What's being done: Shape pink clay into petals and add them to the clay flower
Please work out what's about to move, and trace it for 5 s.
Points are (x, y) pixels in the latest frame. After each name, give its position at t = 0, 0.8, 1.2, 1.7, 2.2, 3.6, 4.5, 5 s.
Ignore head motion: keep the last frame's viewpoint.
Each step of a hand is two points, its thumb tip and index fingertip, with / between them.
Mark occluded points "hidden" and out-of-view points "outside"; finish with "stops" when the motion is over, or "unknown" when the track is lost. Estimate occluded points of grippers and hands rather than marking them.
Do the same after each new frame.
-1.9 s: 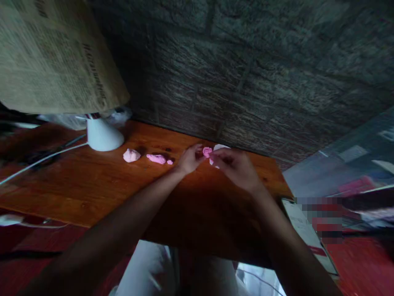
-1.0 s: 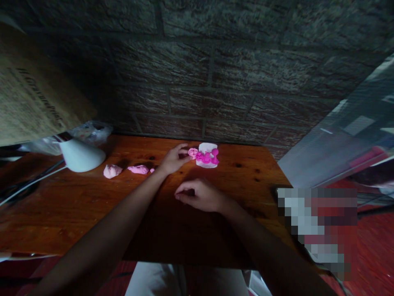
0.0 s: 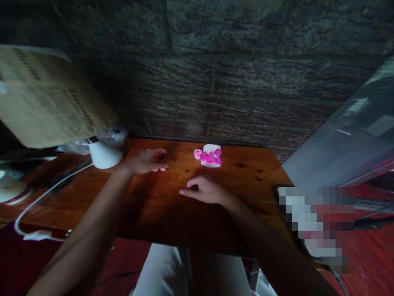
larger pink clay piece: (155, 170) (171, 170) (180, 179) (179, 184) (184, 179) (191, 168) (192, 166) (189, 166)
tiny pink clay ball: (163, 169) (163, 168) (163, 168) (184, 174) hidden hidden hidden hidden
left hand: (169, 166)/(168, 154) (177, 176)/(179, 162) (166, 172)/(166, 170) (186, 180)/(187, 178) (183, 185)/(186, 176) (193, 165)/(198, 159) (196, 168)/(196, 162) (192, 164)/(190, 161)
right hand: (180, 194)/(191, 198) (181, 181)/(181, 168) (184, 178)/(182, 178) (184, 179)/(181, 176) (188, 173)/(185, 171) (183, 176)/(182, 169) (191, 172)/(188, 167) (191, 165)/(184, 162)

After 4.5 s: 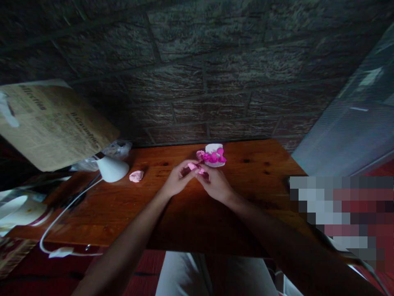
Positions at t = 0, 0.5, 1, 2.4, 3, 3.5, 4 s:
larger pink clay piece: (196, 169) (193, 168) (187, 164) (192, 179) (198, 189) (198, 184) (198, 183)
small pink clay chunk: hidden hidden hidden hidden (153, 156) (149, 168) hidden
left hand: (200, 169)/(200, 164) (195, 166)/(193, 163) (191, 159)/(194, 161) (202, 182)/(197, 186) (154, 145)/(159, 160) (158, 167)/(156, 165) (164, 165)/(162, 158)
right hand: (195, 174)/(192, 170) (194, 167)/(187, 165) (201, 162)/(198, 163) (190, 171)/(198, 186) (184, 188)/(184, 195) (187, 172)/(189, 190) (187, 174)/(187, 183)

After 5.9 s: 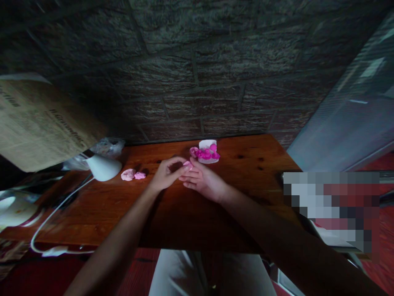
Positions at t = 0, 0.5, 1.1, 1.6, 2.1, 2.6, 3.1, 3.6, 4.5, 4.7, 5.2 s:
larger pink clay piece: (188, 165) (191, 170) (187, 168) (184, 168) (185, 169) (186, 167) (186, 168) (185, 172) (185, 173) (184, 171) (182, 165)
left hand: (191, 168)/(191, 166) (194, 176)/(197, 170) (194, 175)/(195, 167) (192, 174)/(191, 169) (193, 175)/(197, 164) (189, 165)/(193, 163) (188, 165)/(188, 174) (186, 161)/(186, 179) (187, 166)/(189, 180) (186, 164)/(187, 178) (187, 170)/(186, 177)
right hand: (188, 156)/(184, 169) (187, 158)/(187, 168) (187, 161)/(188, 167) (183, 164)/(183, 171) (182, 171)/(182, 169) (184, 162)/(183, 168) (182, 168)/(186, 178) (184, 167)/(186, 182) (185, 167)/(184, 183) stops

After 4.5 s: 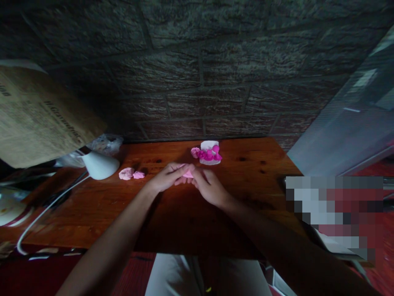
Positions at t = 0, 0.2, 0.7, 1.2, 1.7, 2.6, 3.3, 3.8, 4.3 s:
larger pink clay piece: (188, 173) (187, 172) (185, 165) (191, 162) (192, 168) (192, 167) (192, 173) (194, 177) (196, 172)
left hand: (190, 167)/(191, 181) (189, 165)/(188, 179) (190, 170)/(188, 178) (193, 166)/(191, 157) (192, 167)/(194, 161) (193, 165)/(191, 172) (194, 166)/(189, 177) (197, 175)/(191, 182) (196, 172)/(195, 187)
right hand: (189, 168)/(187, 184) (190, 165)/(188, 182) (190, 165)/(189, 185) (190, 164)/(189, 175) (187, 171)/(186, 177) (187, 171)/(190, 179) (192, 165)/(197, 176) (194, 166)/(197, 179) (194, 162)/(195, 180)

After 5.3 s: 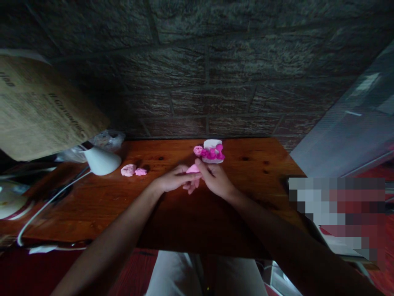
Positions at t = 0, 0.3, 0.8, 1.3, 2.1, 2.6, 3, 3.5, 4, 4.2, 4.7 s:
left hand: (202, 176)/(195, 188) (202, 177)/(195, 191) (198, 166)/(188, 179) (195, 159)/(188, 174) (196, 160)/(190, 178) (195, 160)/(192, 180) (198, 172)/(188, 180) (203, 174)/(199, 185) (199, 170)/(193, 180) (199, 170)/(197, 180) (203, 178)/(197, 186)
right hand: (194, 160)/(194, 183) (192, 162)/(194, 186) (194, 160)/(199, 176) (190, 163)/(195, 179) (195, 157)/(198, 177) (195, 157)/(190, 179) (194, 159)/(194, 177) (197, 157)/(195, 172) (194, 159)/(197, 176) (197, 156)/(197, 176) (194, 160)/(195, 180)

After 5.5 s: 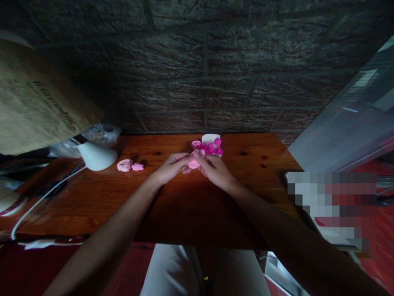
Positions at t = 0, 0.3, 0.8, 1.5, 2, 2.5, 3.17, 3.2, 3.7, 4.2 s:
left hand: (196, 158)/(195, 166) (197, 158)/(194, 170) (200, 162)/(195, 170) (197, 164)/(197, 168) (196, 161)/(196, 169) (197, 163)/(196, 172) (196, 159)/(193, 168) (197, 159)/(194, 167) (197, 157)/(196, 151) (197, 158)/(195, 155)
right hand: (194, 154)/(195, 169) (192, 155)/(193, 171) (194, 152)/(194, 171) (195, 152)/(201, 170) (195, 154)/(198, 171) (194, 152)/(197, 171) (195, 153)/(200, 166) (196, 153)/(201, 165) (198, 152)/(198, 151) (199, 152)/(197, 152)

